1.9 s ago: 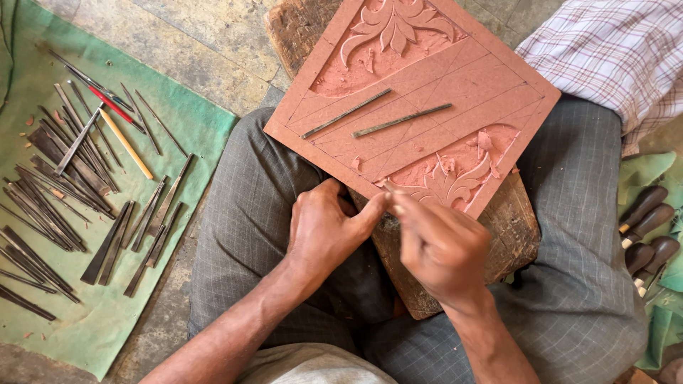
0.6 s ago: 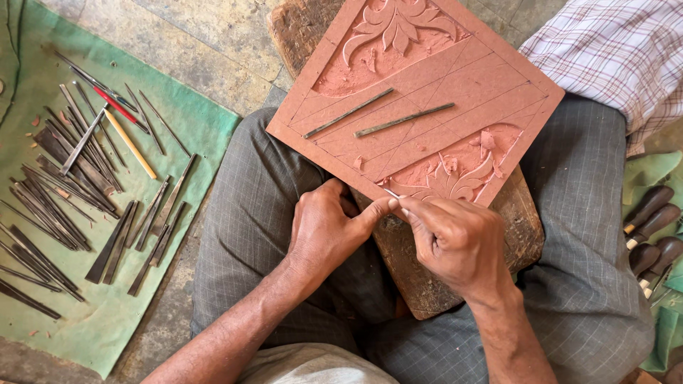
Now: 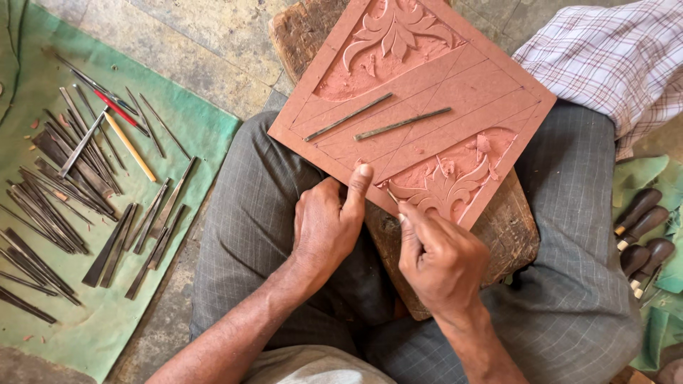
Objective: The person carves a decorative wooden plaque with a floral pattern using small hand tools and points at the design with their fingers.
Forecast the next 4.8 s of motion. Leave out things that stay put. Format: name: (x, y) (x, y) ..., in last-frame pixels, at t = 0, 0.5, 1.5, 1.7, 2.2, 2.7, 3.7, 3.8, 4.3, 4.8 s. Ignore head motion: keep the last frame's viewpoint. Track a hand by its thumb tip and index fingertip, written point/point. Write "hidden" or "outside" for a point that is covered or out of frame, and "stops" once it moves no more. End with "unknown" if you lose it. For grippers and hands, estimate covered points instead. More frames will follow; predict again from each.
left hand: (375, 176)/(349, 206) (385, 197)/(355, 207) (381, 189)/(353, 198) (371, 175)/(350, 203) (378, 196)/(351, 204) (358, 172)/(349, 202) (387, 201)/(350, 214) stops
right hand: (406, 215)/(405, 202) (393, 209)/(395, 198) (409, 207)/(414, 193) (397, 217)/(400, 205) (402, 212)/(411, 190) (395, 214)/(396, 200) stops

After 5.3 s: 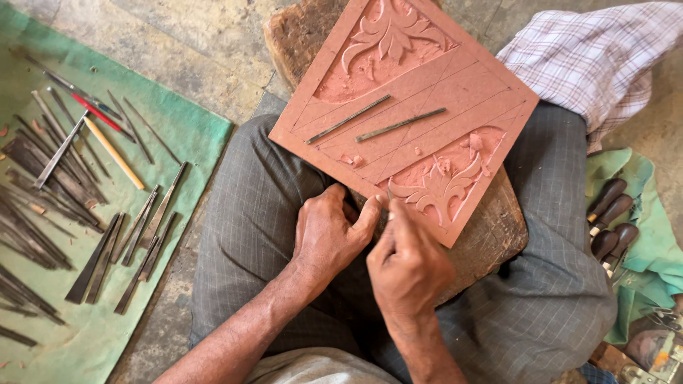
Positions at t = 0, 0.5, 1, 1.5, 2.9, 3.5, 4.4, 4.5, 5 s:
thin pointed steel carving chisel: (390, 198) (392, 192) (395, 203) (396, 194) (322, 209) (357, 166) (355, 168) (355, 168) (363, 185)
left hand: (380, 199)/(351, 213) (364, 193)/(348, 213) (389, 203)/(351, 214) (387, 201)/(352, 216) (340, 225)/(344, 219) (361, 159)/(352, 158) (358, 161)/(352, 159) (360, 162)/(355, 161) (371, 185)/(368, 181)

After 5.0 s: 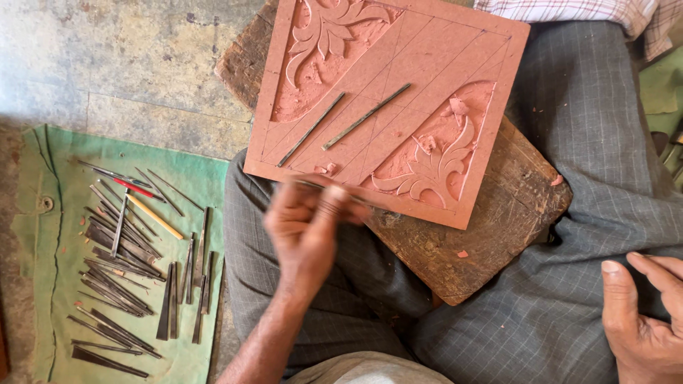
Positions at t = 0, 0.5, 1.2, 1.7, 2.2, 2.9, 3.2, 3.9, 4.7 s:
thin pointed steel carving chisel: (334, 193) (358, 217) (344, 155) (345, 178) (330, 173) hidden hidden (395, 194) (383, 192)
left hand: (342, 191)/(339, 188) (384, 224)/(375, 222) (346, 143)/(340, 141) (357, 176)/(348, 176) (331, 166)/(326, 165) (416, 287)/(422, 280) (377, 247)/(369, 220) (391, 242)/(377, 199) (392, 242)/(374, 188)
right hand: (616, 278)/(629, 272) (616, 279)/(630, 275) (617, 279)/(631, 274) (616, 275)/(628, 272) (616, 275)/(629, 271) (453, 298)/(427, 260) (471, 276)/(424, 235) (424, 207)/(400, 188) (413, 205)/(388, 187)

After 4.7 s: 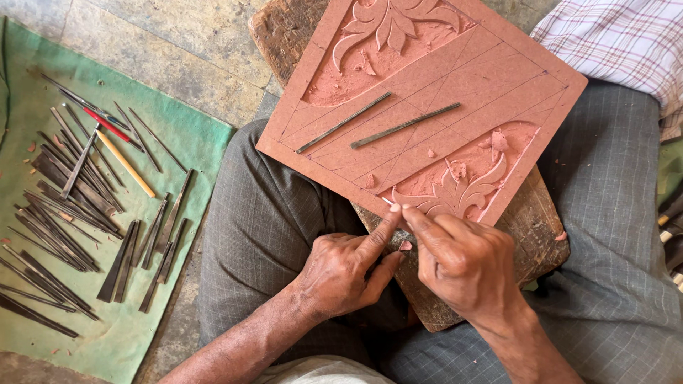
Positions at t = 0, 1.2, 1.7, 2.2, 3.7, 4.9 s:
thin pointed steel carving chisel: (400, 208) (399, 205) (393, 211) (434, 220) hidden (422, 220)
left hand: (394, 261)/(393, 203) (385, 245)/(366, 191) (387, 249)/(379, 241) (399, 279)/(394, 267) (423, 331)/(429, 325) (417, 228)/(350, 211)
right hand: (427, 230)/(408, 205) (424, 226)/(409, 204) (420, 226)/(403, 214) (451, 234)/(443, 213) (446, 337)/(422, 289) (439, 233)/(429, 220)

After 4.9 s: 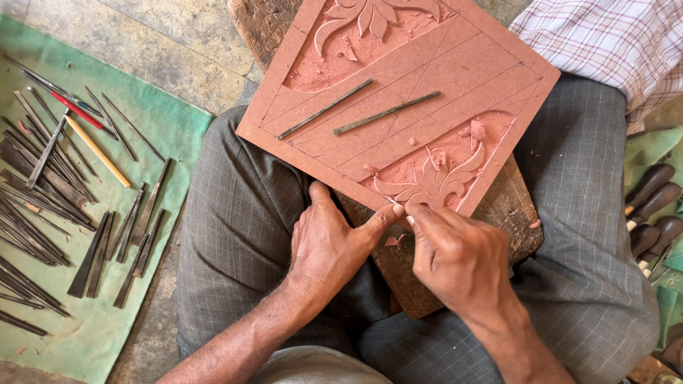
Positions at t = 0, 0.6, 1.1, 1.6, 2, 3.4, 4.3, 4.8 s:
thin pointed steel carving chisel: (403, 208) (403, 212) (396, 212) (452, 202) (451, 169) (452, 153) stops
slender dark steel chisel: (133, 127) (133, 127) (133, 127) (133, 127) (133, 127) hidden (410, 211) (400, 205)
left hand: (398, 214)/(333, 200) (378, 192)/(335, 198) (388, 232)/(332, 210) (366, 172)/(361, 180) (243, 205)/(203, 181) (118, 95)/(120, 113) (403, 244)/(332, 190) (390, 213)/(334, 197)
right hand: (420, 220)/(411, 208) (424, 226)/(414, 209) (419, 220)/(408, 211) (453, 211)/(456, 192) (463, 168)/(455, 159) unknown

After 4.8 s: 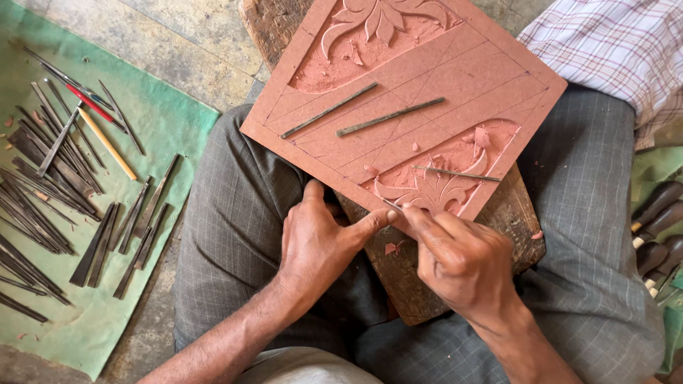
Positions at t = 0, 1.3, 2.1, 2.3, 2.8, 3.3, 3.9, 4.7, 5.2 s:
slender dark steel chisel: (402, 211) (439, 200) (459, 179) (459, 180) (400, 213) (397, 208) (394, 201) (391, 198) (398, 205)
left hand: (390, 217)/(334, 198) (324, 161)/(322, 166) (390, 202)/(378, 192) (372, 179)/(363, 184) (374, 213)/(259, 136) (378, 207)/(261, 133) unknown
right hand: (431, 226)/(410, 202) (451, 212)/(452, 198) (456, 181)/(469, 179) (469, 182)/(471, 181) (400, 227)/(400, 207) (395, 220)/(397, 208) (392, 214)/(392, 197) (394, 211)/(388, 197) (402, 218)/(394, 203)

